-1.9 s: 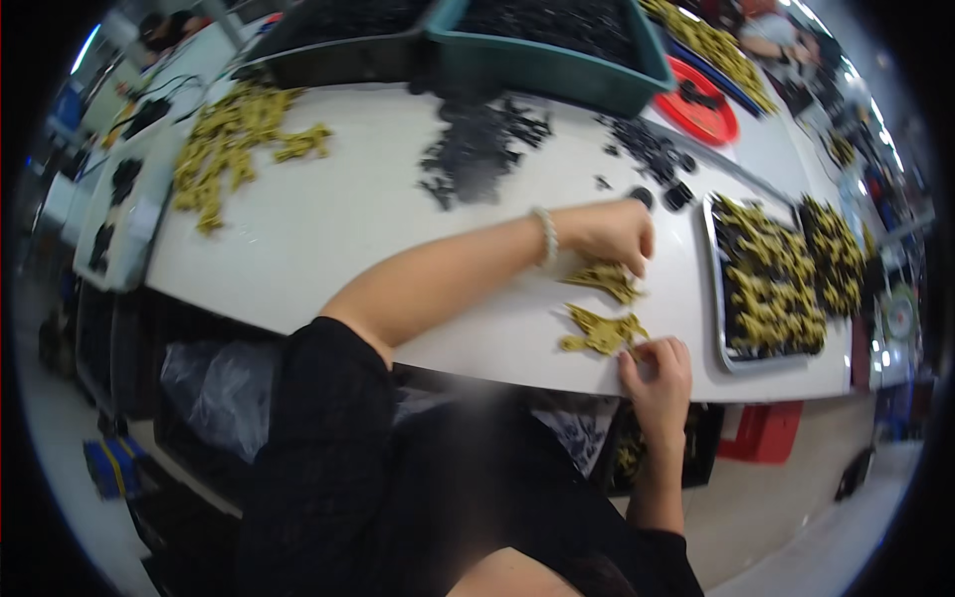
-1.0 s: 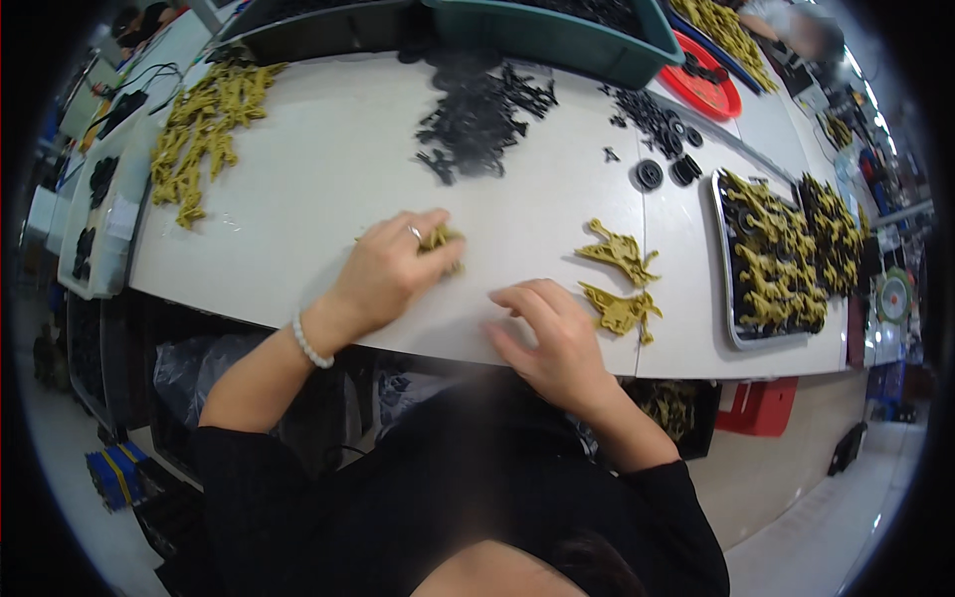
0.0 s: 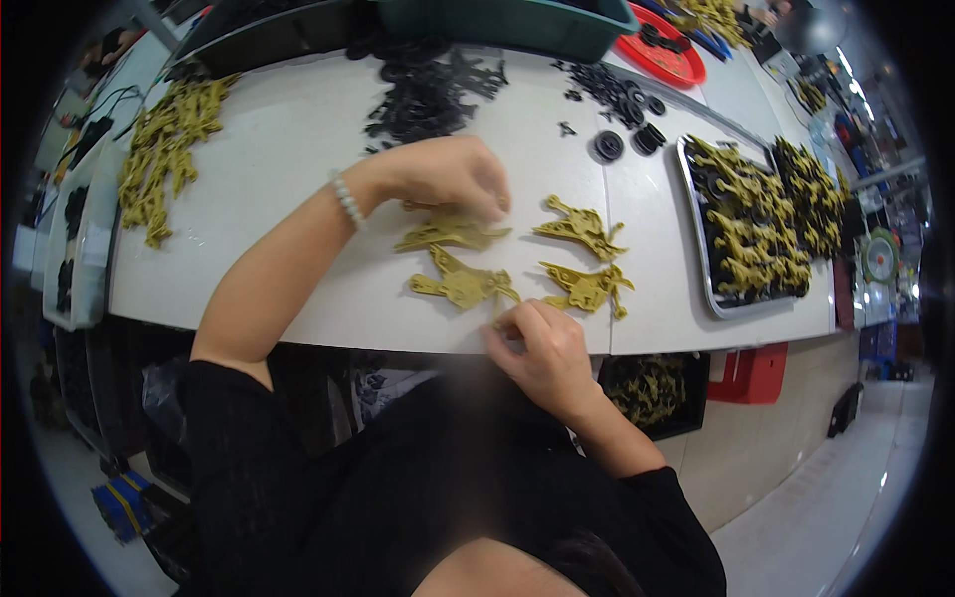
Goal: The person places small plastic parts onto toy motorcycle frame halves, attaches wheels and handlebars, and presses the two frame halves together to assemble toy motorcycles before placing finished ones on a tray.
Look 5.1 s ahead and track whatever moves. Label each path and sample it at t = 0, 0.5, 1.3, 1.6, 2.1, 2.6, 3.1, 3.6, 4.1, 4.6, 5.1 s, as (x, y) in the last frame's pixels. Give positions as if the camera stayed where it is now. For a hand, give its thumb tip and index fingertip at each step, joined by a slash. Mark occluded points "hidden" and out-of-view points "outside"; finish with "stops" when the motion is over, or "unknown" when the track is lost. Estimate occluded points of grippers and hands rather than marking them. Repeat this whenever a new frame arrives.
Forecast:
yellow motorcycle frame half: (451, 231) (466, 219) stops
yellow motorcycle frame half: hidden hidden (321, 251) (353, 246) (369, 269) (371, 258) (366, 248) (344, 241) stops
yellow motorcycle frame half: hidden hidden (318, 267) (353, 276) (363, 286) (369, 275) (360, 269) (337, 303) (361, 294) stops
yellow motorcycle frame half: hidden hidden (233, 139) (233, 139) (233, 139) (233, 139) (233, 139) (233, 139) (246, 130) (261, 222) (267, 229)
yellow motorcycle frame half: hidden hidden (233, 143) (233, 143) (233, 143) (233, 143) (233, 143) (233, 143) (251, 137) (260, 239) (244, 291)
left hand: (495, 220)/(497, 212) (249, 124)/(238, 107) (320, 290)/(319, 280) (360, 274)/(366, 256) (369, 280)/(373, 268) (373, 258)/(382, 250) (365, 246)/(371, 240) (377, 205)/(376, 210) (241, 133)/(246, 123) (260, 232)/(273, 221) (271, 220)/(274, 213)
right hand: (489, 327)/(510, 330) (519, 340)/(531, 323) (388, 319)/(378, 299) (396, 306)/(372, 281) (392, 321)/(372, 290) (398, 311)/(375, 277) (389, 313)/(381, 294) (408, 339)/(401, 327) (388, 283)/(399, 275) (290, 261)/(292, 241) (298, 299)/(302, 294)

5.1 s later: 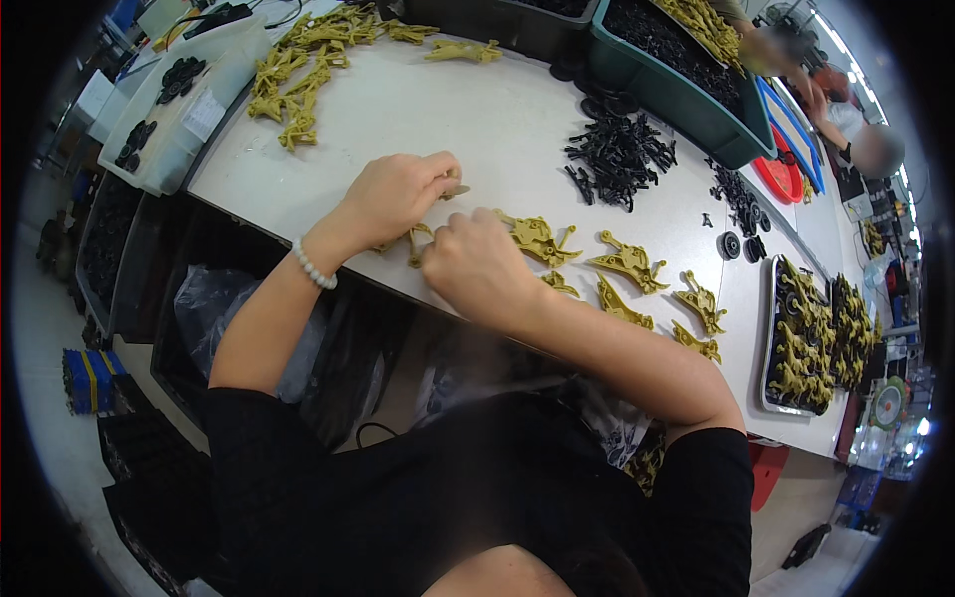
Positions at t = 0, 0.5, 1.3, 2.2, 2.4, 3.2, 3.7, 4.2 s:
yellow motorcycle frame half: (621, 307) (621, 307) (621, 307) (621, 307) (621, 307) (621, 307) (621, 307) (640, 320)
yellow motorcycle frame half: (446, 191) (444, 187) (429, 172) stops
yellow motorcycle frame half: (403, 239) (385, 230) (415, 236) stops
small black kickstand: (707, 219) (707, 219) (696, 214) (694, 374) (695, 374) (694, 384) stops
left hand: (449, 184)/(450, 179) (467, 168)/(460, 159) (444, 222)/(444, 167) (668, 367)/(683, 347) (663, 369)/(683, 347) (662, 371)/(679, 348) (575, 321)/(607, 288) (605, 333)/(625, 313)
right hand: (445, 270)/(450, 267) (430, 269)/(424, 253) (694, 217)/(701, 218) (692, 383)/(702, 373) (693, 384)/(702, 373) (728, 311)/(732, 310) (727, 221)/(730, 212) (703, 342)/(707, 327)

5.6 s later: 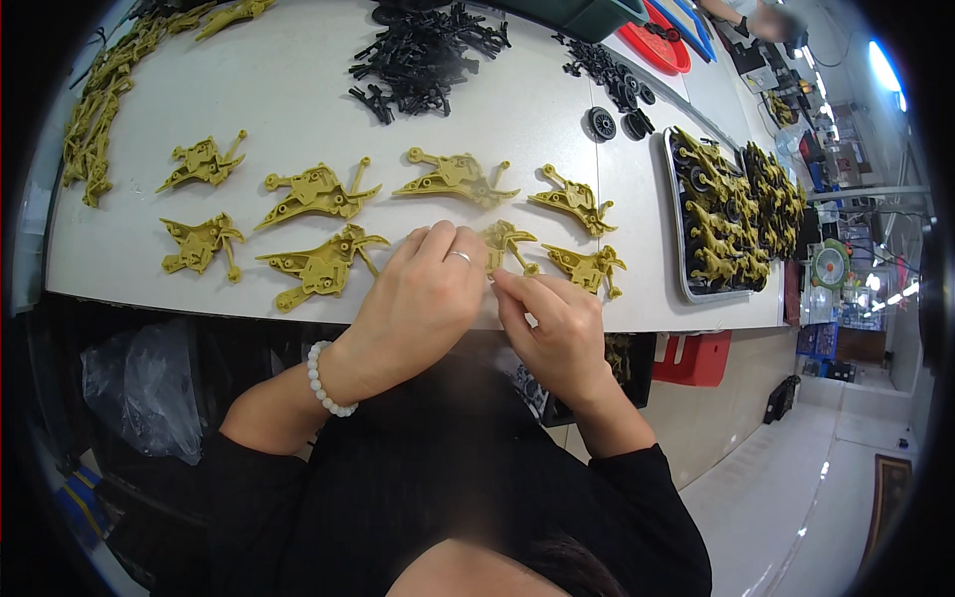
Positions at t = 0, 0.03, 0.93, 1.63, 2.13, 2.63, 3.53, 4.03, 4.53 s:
yellow motorcycle frame half: (501, 243) (502, 244) (475, 259) stops
yellow motorcycle frame half: (322, 266) (322, 266) (322, 266) (339, 252) (352, 246) (352, 247) (339, 264) stops
yellow motorcycle frame half: (200, 243) (200, 243) (200, 243) (200, 243) (200, 243) (200, 243) (208, 247) (224, 235) (227, 245)
small black kickstand: (491, 278) (491, 278) (485, 297) stops
small black kickstand: hidden hidden (590, 74) (519, 151) (350, 280) (352, 288) (355, 303) stops
small black kickstand: hidden hidden hidden hidden hidden hidden hidden (572, 71) (257, 279)
left hand: (461, 281)/(473, 242) (461, 281)/(472, 242) (432, 291)/(445, 235) (313, 295)/(319, 250) (328, 290)/(333, 247) (327, 294)/(335, 252) (187, 292)/(182, 240) (198, 269)/(199, 231) (221, 281)/(215, 246)
right hand: (499, 291)/(499, 276) (500, 290)/(499, 276) (586, 83)/(593, 72) (529, 165)/(523, 147) (378, 289)/(359, 275) (379, 302)/(365, 292) (575, 73)/(575, 60) (575, 79)/(571, 62) (289, 270)/(268, 249)

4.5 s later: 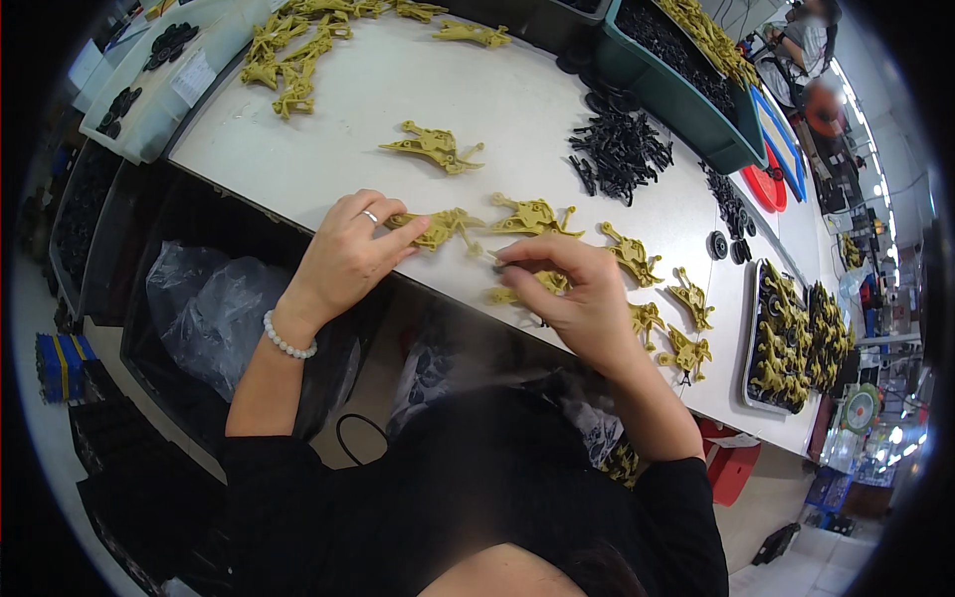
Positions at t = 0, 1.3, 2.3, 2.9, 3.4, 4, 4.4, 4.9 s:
small black kickstand: (498, 266) hidden (413, 260) stops
black toy wheel: (718, 245) (718, 245) (721, 247) (730, 264) (718, 355) (715, 380) (697, 379) (692, 377)
black toy wheel: hidden hidden (705, 245) (704, 253) (686, 353) (660, 334) (649, 352) (652, 358)
left hand: (408, 253)/(425, 222) (417, 252)/(426, 224) (390, 245)/(400, 200) (638, 290)/(650, 254) (692, 343)/(702, 325) (670, 333)/(683, 317) (650, 378)/(681, 349) (653, 377)/(674, 350)
right hand: (512, 271)/(501, 248) (440, 265)/(441, 254) (713, 265)/(726, 246) (706, 282)/(725, 238) (690, 377)/(727, 335) (692, 396)/(715, 367) (677, 395)/(698, 368) (672, 396)/(692, 365)

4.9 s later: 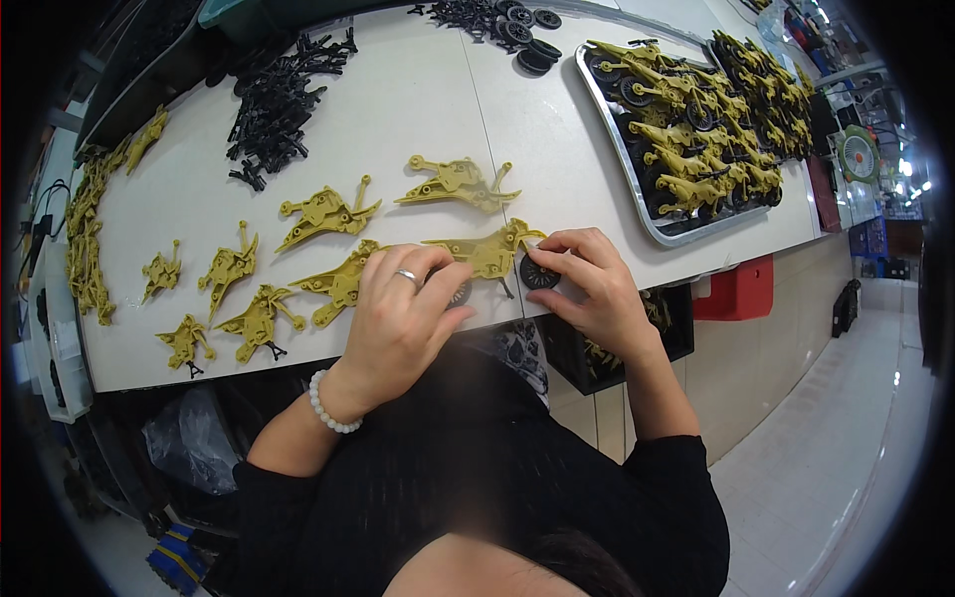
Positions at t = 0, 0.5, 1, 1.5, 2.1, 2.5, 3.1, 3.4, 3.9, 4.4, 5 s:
yellow motorcycle frame half: (458, 184) (458, 184) (458, 184) (458, 184) (458, 184) (458, 184) (458, 184) (458, 184) (451, 174) (498, 236) (494, 245)
black toy handlebar: hidden hidden (347, 71) (521, 138) (508, 219) (499, 224) (497, 225) (501, 217) stops
left hand: (464, 310)/(458, 269) (462, 312)/(456, 275) (460, 319)/(455, 277) (464, 301)/(456, 252) (493, 331)/(473, 269) (493, 336)/(473, 271) (494, 341)/(473, 269) (502, 336)/(477, 268) (342, 300)/(316, 256) (447, 273)/(457, 220) (466, 280)/(471, 222)
right hand: (539, 297)/(533, 252) (454, 161)/(444, 136) (368, 73)/(372, 65) (539, 151)/(535, 143) (531, 221)/(518, 212) (524, 224)/(513, 217) (520, 234)/(515, 220) (518, 162)/(516, 158) (476, 173)/(471, 144) (510, 227)/(491, 191) (517, 252)/(511, 200)

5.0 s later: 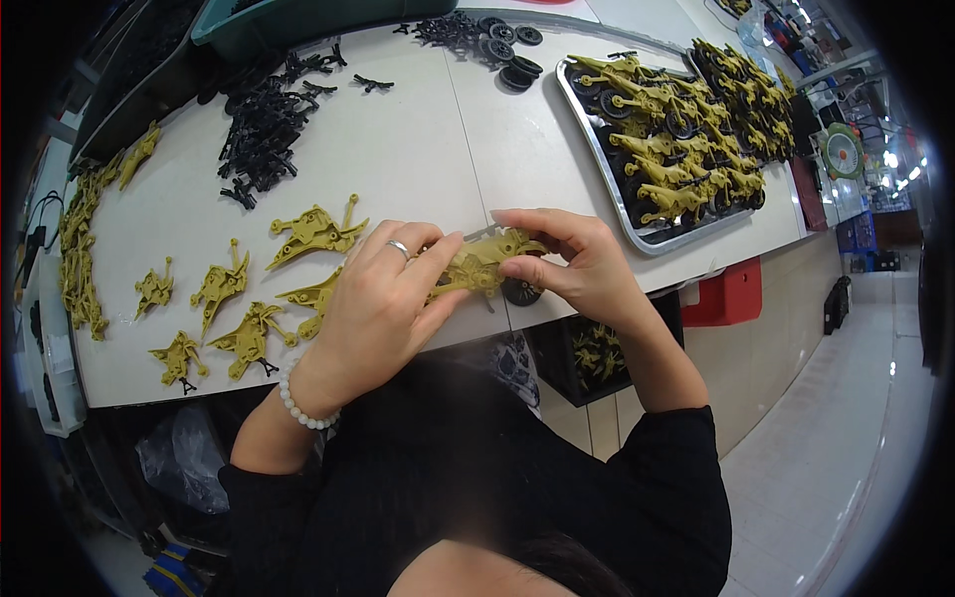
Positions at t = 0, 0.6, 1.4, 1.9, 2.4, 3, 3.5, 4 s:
yellow motorcycle frame half: (480, 260) (478, 268) (483, 273) (499, 284) (502, 289) (494, 291) (507, 302) (508, 305)
yellow motorcycle frame half: (480, 278) (478, 283) (483, 286) (497, 272) (498, 275) (477, 279) (501, 290) (503, 291)
black toy wheel: (521, 288) (521, 288) (527, 284) (543, 293) (549, 294) (535, 299) (554, 302) (567, 299)
black toy wheel: hidden hidden hidden (436, 305) (458, 328) (456, 332) hidden hidden
black toy handlebar: (483, 233) (483, 233) (491, 232) (525, 240) (517, 241) (505, 246) (533, 252) (542, 253)
left hand: (453, 294)/(457, 237) (452, 293)/(453, 249) (460, 298)/(456, 258) (482, 293)/(477, 264) (474, 277)/(484, 268) (470, 277)/(485, 271) (496, 319)/(497, 279) (504, 330)/(498, 279)
right hand: (504, 266)/(496, 215) (507, 274)/(504, 234) (496, 270)/(511, 254) (521, 285)/(540, 248) (538, 291)/(540, 242) (538, 286)/(530, 248) (529, 281)/(522, 263) (535, 280)/(532, 256)

